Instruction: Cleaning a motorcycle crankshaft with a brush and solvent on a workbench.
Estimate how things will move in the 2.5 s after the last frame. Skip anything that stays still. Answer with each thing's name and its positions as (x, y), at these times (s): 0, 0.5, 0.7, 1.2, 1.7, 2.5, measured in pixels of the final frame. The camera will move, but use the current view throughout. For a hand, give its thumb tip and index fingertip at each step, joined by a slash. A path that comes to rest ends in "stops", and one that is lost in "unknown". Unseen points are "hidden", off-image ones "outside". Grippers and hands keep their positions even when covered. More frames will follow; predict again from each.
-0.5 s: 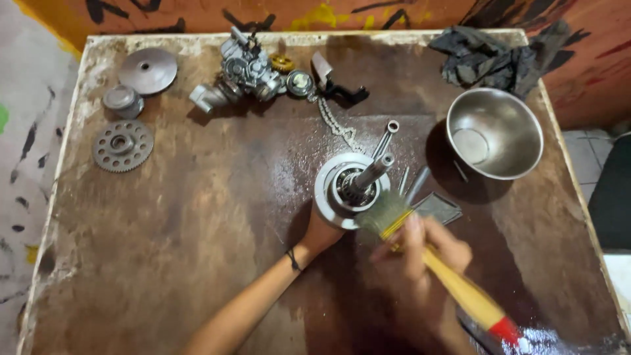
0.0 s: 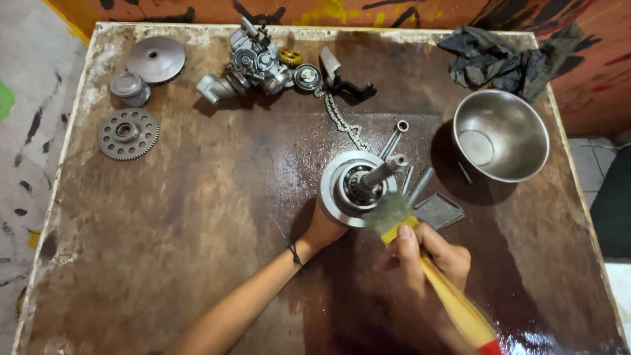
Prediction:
yellow paintbrush with red tip: (434, 274) (449, 262) (461, 246) (462, 154) (464, 144) (440, 129)
left hand: (369, 204)/(354, 168) (364, 203)/(355, 171) (365, 196)/(357, 167) (367, 191)/(358, 163) (322, 205)/(315, 183) (360, 186)/(351, 159)
right hand: (419, 220)/(412, 223) (412, 218)/(401, 240) (405, 213)/(396, 240) (423, 133)/(430, 110) (414, 138)/(409, 125) (389, 131)/(391, 114)

